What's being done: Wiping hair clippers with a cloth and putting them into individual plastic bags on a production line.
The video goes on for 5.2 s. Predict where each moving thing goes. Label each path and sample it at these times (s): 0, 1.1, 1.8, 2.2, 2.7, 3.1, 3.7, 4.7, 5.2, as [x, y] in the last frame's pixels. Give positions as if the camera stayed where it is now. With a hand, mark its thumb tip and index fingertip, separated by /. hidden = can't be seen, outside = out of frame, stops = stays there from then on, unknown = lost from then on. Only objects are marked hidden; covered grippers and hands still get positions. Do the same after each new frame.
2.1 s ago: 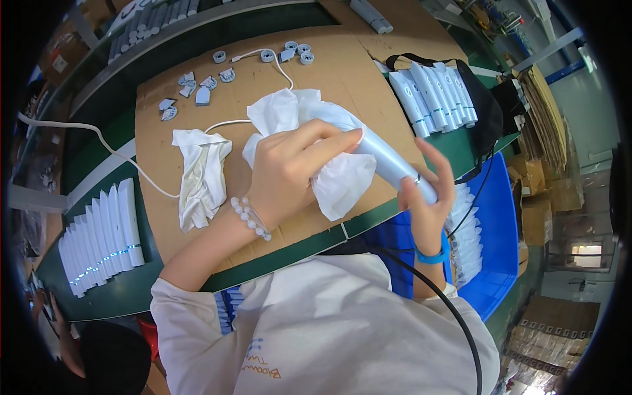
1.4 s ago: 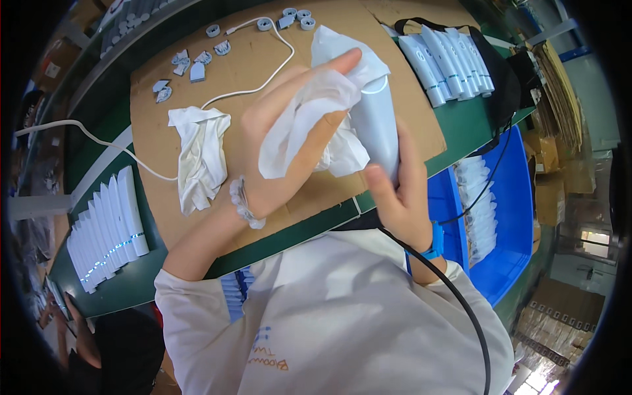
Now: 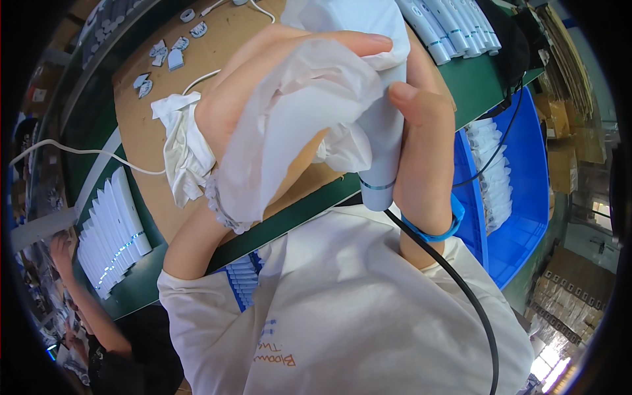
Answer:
light blue hair clipper: [379, 114] [374, 113] [375, 98] [352, 80] [357, 100] [524, 110] [441, 160] hidden hidden
light blue hair clipper: [446, 24] [446, 24] [446, 24] [446, 24] [446, 24] [446, 24] [446, 24] [446, 24] [439, 9]
translucent plastic sleeve bag: [351, 22] [354, 19] [281, 34] [304, 38] [358, 92] [523, 106] [441, 160] hidden hidden
bunch of white plastic bags: [301, 114] [303, 108] [304, 113] [319, 121] [334, 139] [329, 119] [351, 95] [336, 86] [303, 95]
left hand: [364, 83]/[376, 57] [352, 77]/[365, 53] [338, 98]/[352, 66] [354, 119]/[364, 95] [365, 183]/[396, 165] [345, 155]/[359, 144] [367, 100]/[373, 91] [332, 82]/[340, 51] [331, 115]/[319, 72]
right hand: [385, 80]/[362, 37] [380, 92]/[357, 49] [392, 82]/[349, 67] [367, 97]/[351, 62] [386, 95]/[355, 91] [528, 149]/[538, 126] [458, 148]/[454, 160] [494, 49]/[492, 41] [441, 27]/[456, 21]

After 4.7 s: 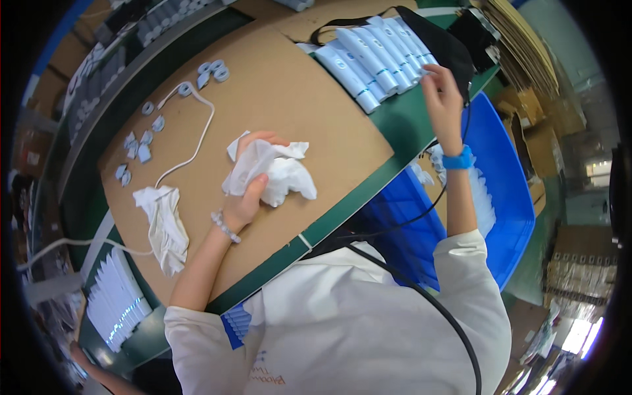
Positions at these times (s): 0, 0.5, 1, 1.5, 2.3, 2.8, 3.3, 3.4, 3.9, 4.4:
light blue hair clipper: [367, 59] [366, 52] [345, 43] [278, 102] [356, 65] [304, 80] [342, 78] [343, 86] [298, 211] [311, 220]
translucent plastic sleeve bag: hidden hidden hidden [243, 132] [331, 170] [284, 173] [273, 133] [292, 152] [308, 142] [289, 137]
bunch of white plastic bags: [269, 170] [244, 181] [217, 161] [209, 167] [187, 169] [236, 166] [232, 136] [239, 137] [240, 141] [246, 169]
left hand: [264, 168]/[268, 135] [270, 194]/[252, 160] [218, 158]/[213, 144] [204, 156]/[211, 141] [188, 152]/[199, 145] [260, 153]/[261, 145] [250, 134]/[236, 119] [253, 140]/[239, 119] [265, 138]/[264, 130] [276, 164]/[271, 146]
right hand: [427, 76]/[426, 68] [374, 69]/[388, 58] [363, 54]/[367, 45] [269, 139]/[271, 112] [334, 95]/[338, 75] [276, 136]/[284, 96] [304, 103]/[323, 73] [313, 108]/[330, 79] [306, 246]/[298, 207] [327, 217]/[300, 211]

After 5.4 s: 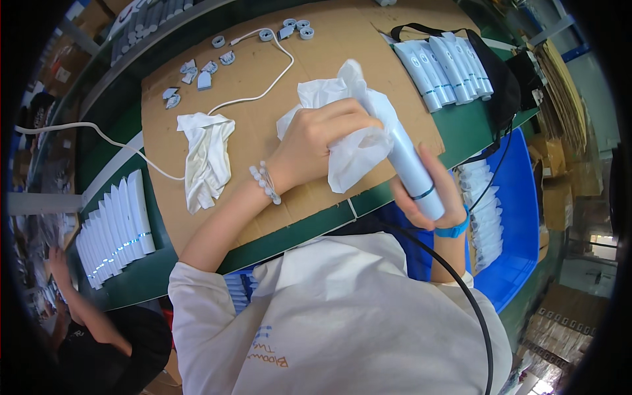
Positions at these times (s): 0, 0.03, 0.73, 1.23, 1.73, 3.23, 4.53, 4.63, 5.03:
light blue hair clipper: [403, 156] [400, 158] [406, 153] [382, 140] [388, 138] [432, 193] hidden hidden hidden
translucent plastic sleeve bag: [363, 94] [366, 94] [359, 103] [370, 108] [392, 133] [432, 193] hidden hidden hidden
bunch of white plastic bags: [338, 140] [338, 140] [340, 147] [351, 166] [361, 189] [322, 153] [330, 113] [330, 110] [305, 92]
left hand: [370, 148]/[374, 130] [369, 148]/[374, 130] [366, 156]/[375, 139] [373, 174]/[384, 164] [389, 204]/[394, 191] [336, 156]/[340, 148] [339, 132]/[330, 113] [329, 127]/[322, 112] [305, 98]/[298, 81]
right hand: [422, 146]/[379, 148] [417, 149]/[377, 150] [417, 141]/[382, 144] [400, 143]/[390, 128] [404, 131]/[370, 122] [447, 188]/[442, 192] [391, 73]/[384, 72] [396, 69]/[388, 66] [388, 90]/[387, 86]

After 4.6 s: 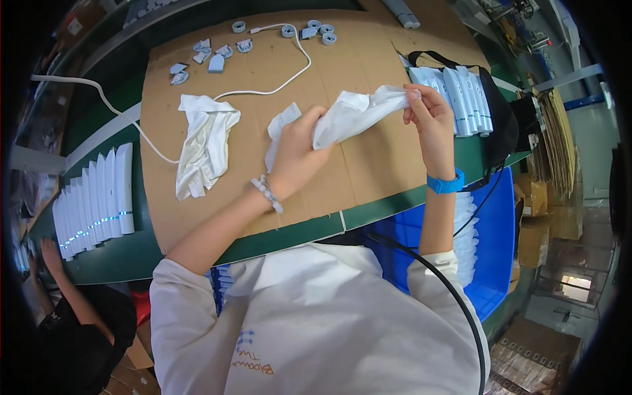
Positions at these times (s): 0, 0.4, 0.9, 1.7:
bunch of white plastic bags: [338, 120] [320, 98] [329, 113] [332, 109]
left hand: [334, 137]/[330, 121] [319, 104]/[316, 86] [350, 134]/[352, 115] [344, 122]/[337, 129]
right hand: [410, 94]/[403, 89] [399, 113]/[398, 109] [364, 145]/[369, 131] [429, 119]/[442, 117]

